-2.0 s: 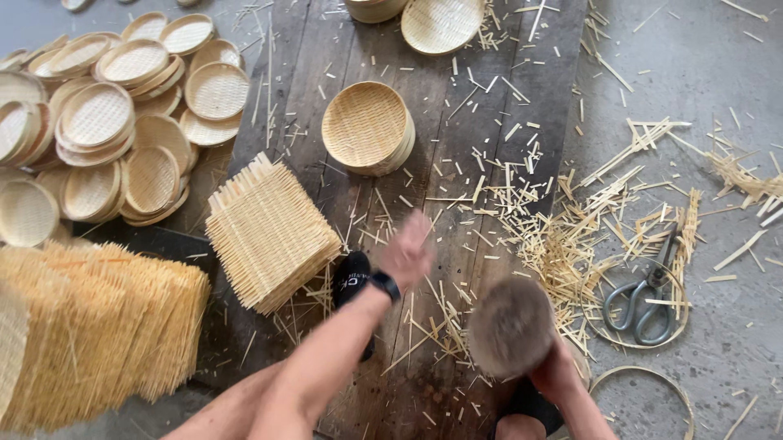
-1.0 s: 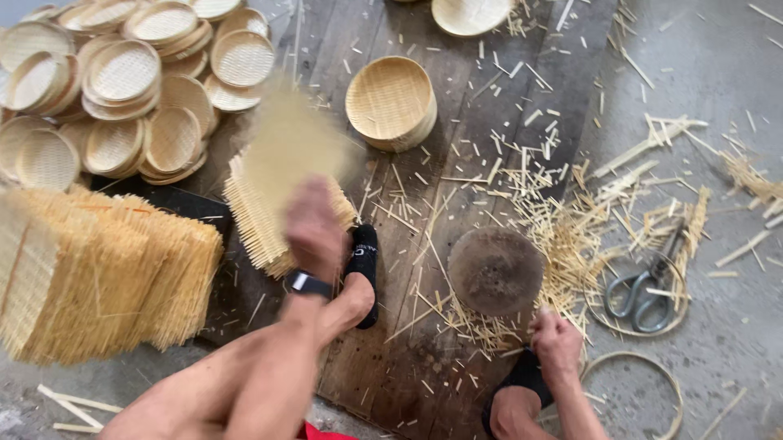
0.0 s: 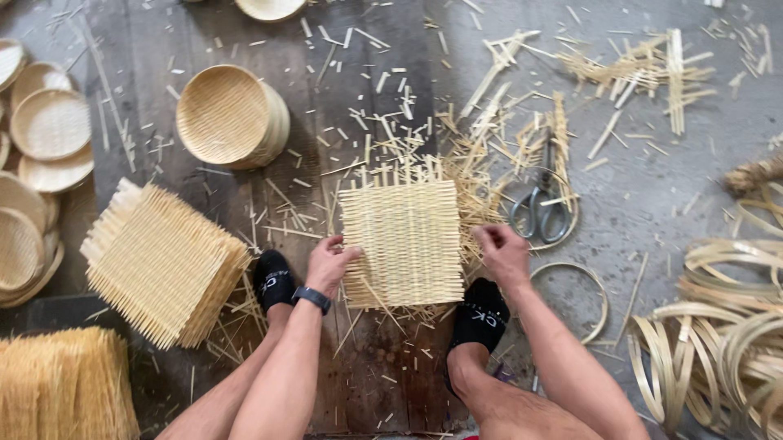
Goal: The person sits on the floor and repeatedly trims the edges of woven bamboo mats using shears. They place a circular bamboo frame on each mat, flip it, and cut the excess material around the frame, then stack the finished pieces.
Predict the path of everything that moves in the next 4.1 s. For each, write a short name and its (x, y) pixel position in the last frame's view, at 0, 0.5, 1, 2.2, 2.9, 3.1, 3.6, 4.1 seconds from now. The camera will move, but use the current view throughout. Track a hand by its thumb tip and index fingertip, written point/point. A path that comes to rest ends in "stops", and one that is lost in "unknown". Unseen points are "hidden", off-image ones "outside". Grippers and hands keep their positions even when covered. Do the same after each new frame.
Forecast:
thin bamboo hoop: (533, 210) (556, 203) (502, 346) (406, 263) (406, 224) (410, 232) stops
left hand: (357, 249)/(343, 237) (372, 239)/(357, 218) (425, 242)/(440, 269) (339, 192)/(337, 213) (344, 212)/(348, 214) (358, 228)/(355, 225) (360, 235)/(355, 228) (364, 236)/(357, 231)
right hand: (474, 241)/(481, 235) (538, 241)/(539, 232) (456, 279)/(468, 271) (455, 188)/(462, 217) (456, 214)/(457, 204) (455, 221)/(457, 209) stops

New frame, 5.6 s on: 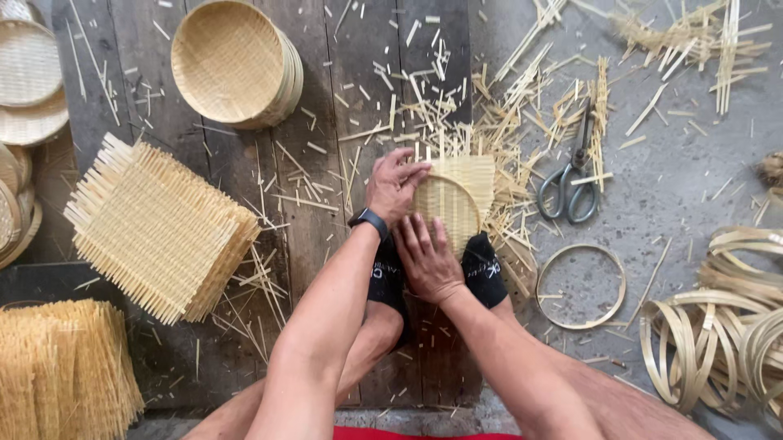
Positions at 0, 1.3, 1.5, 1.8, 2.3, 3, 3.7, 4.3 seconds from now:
round dark wooden mold: hidden (427, 192) (431, 218) (434, 224) (429, 217) (432, 241) (440, 230) (446, 220)
woven bamboo mat: (445, 210) (451, 202) (437, 211) (439, 215) (437, 212) (443, 246) (448, 226) (453, 216)
large metal shears: (573, 175) (573, 175) (573, 175) (568, 165) (568, 222) (491, 203) (549, 249) (517, 217)
ragged woven bamboo offcut: hidden hidden hidden hidden hidden (502, 173) (540, 195) (518, 184)
left hand: (424, 175)/(427, 167) (437, 223)/(433, 208) (411, 265)/(432, 252) (444, 242)/(423, 201) (461, 230)/(431, 186) (448, 216)/(447, 192) (471, 253)/(431, 206) (479, 237)/(444, 192)
right hand: (405, 260)/(397, 225) (623, 203)/(627, 194) (566, 203)/(570, 196) (540, 200)/(572, 184) (538, 233)/(545, 240) (461, 229)/(481, 218) (520, 256)/(540, 242) (520, 231)/(539, 225)

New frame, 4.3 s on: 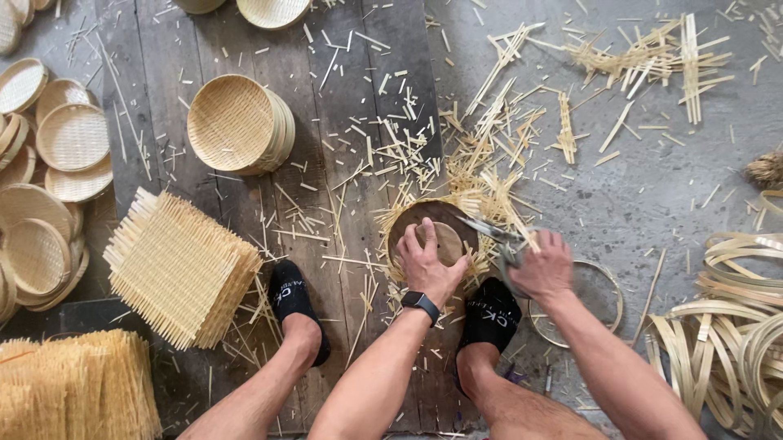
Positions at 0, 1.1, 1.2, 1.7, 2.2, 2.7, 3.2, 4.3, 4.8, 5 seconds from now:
large metal shears: (499, 237) (506, 232) (508, 231) (496, 226) (495, 223) (499, 223) (487, 225) (485, 215) (483, 216) (523, 207)
ragged woven bamboo offcut: (504, 205) (499, 208) (499, 207) (495, 206) (460, 216) (466, 214) (475, 216) (474, 226) (483, 233) (506, 211)
left hand: (465, 258)/(427, 217) (449, 270)/(433, 216) (453, 264)/(434, 214) (437, 275)/(448, 227) (417, 278)/(454, 244) (447, 255)/(402, 219) (437, 266)/(417, 218) (438, 280)/(434, 226) (436, 290)/(446, 237) (436, 290)/(446, 238)
right hand: (510, 251)/(530, 244) (521, 239)/(535, 224) (514, 240)/(534, 225) (509, 230)/(527, 218) (509, 232)/(523, 220) (505, 232)/(525, 215) (506, 233)/(516, 216) (514, 216)/(513, 215) (513, 221)/(513, 219) (539, 217)/(540, 221)

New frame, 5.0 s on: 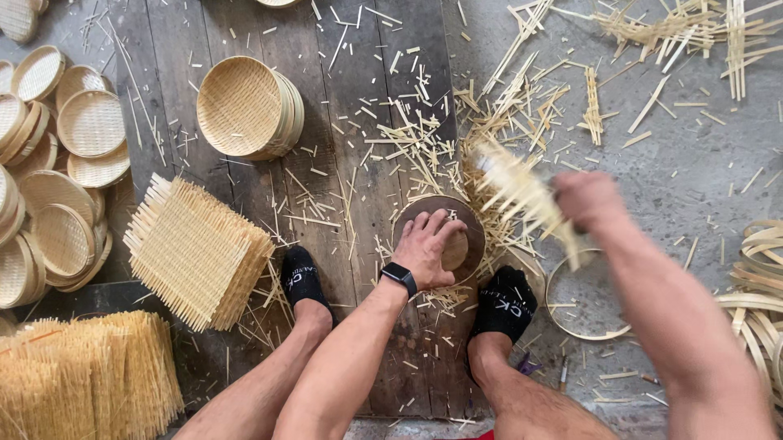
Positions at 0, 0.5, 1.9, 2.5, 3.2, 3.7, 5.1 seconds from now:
round dark wooden mold: (439, 241) (431, 240) (439, 245) (438, 238) (438, 229) (465, 243) (503, 260)
woven bamboo mat: hidden hidden hidden hidden (420, 217) (418, 230) (220, 88)
thin bamboo hoop: hidden hidden hidden hidden hidden (418, 230) (220, 88)
large metal shears: (544, 192) (572, 263) (571, 191) stops
ragged woven bamboo offcut: (526, 196) (631, 114) hidden hidden hidden hidden hidden
left hand: (449, 278)/(461, 224) (462, 254)/(420, 213) (411, 207)/(406, 205) (398, 239)/(398, 234) (414, 261)/(410, 250) (385, 223)/(396, 231) (263, 132)/(268, 125)
right hand: (562, 203)/(562, 206) (565, 276)/(580, 268) (478, 241)/(480, 240) (479, 244)/(476, 243) (467, 241)/(486, 221) (480, 251)/(482, 221) (538, 260)/(512, 251)

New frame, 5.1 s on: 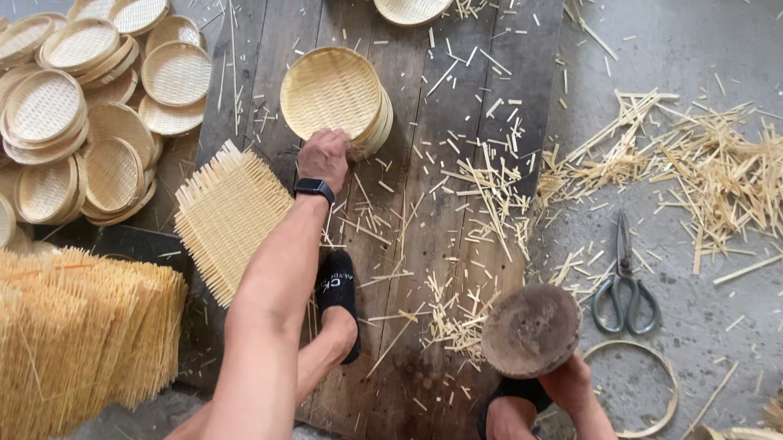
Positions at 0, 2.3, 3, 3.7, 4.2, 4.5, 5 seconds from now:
woven bamboo mat: (239, 220) (420, 250) (470, 281) (477, 289) stops
thin bamboo hoop: (626, 389) (626, 389) (626, 389) (622, 404) (698, 318) (671, 393) outside
woven bamboo mat: hidden (273, 236) (291, 250) stops
left hand: (344, 142)/(350, 137) (441, 302)/(448, 290) (416, 270)/(411, 260) (388, 271)/(364, 249) (498, 322)/(499, 303) (608, 350)/(622, 327) (512, 258)/(517, 331)
right hand: (569, 344)/(541, 325) (549, 291)/(524, 287) (504, 288)/(513, 277) (634, 386)/(653, 381) (719, 357)/(723, 350) (650, 357)/(665, 349) (526, 344)/(533, 332)

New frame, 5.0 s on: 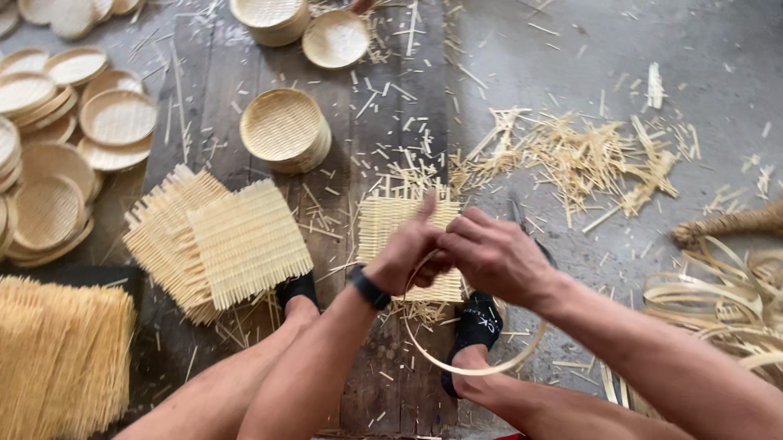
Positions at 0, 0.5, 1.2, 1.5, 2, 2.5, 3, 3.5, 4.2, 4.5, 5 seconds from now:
thin bamboo hoop: (472, 306) (427, 223) (418, 260) (418, 261) (417, 237) (416, 242) (412, 248) (407, 251) stops
left hand: (424, 196)/(437, 248) (368, 196)/(390, 206) (380, 206)/(380, 221) (375, 205)/(378, 222) (352, 213)/(359, 232) (356, 221)/(360, 244) (369, 242)/(367, 241) (368, 257)/(362, 251) (370, 260)/(363, 254) (372, 261)/(366, 255) (379, 239)/(370, 236)
right hand: (443, 253)/(445, 242) (494, 183)/(475, 195) (468, 211)/(465, 239) (465, 208)/(470, 236) (480, 204)/(460, 221) (478, 213)/(472, 241) (451, 239)/(453, 238) (446, 251)/(450, 245) (447, 252)/(450, 245) (448, 252)/(453, 246) (419, 277)/(420, 238)

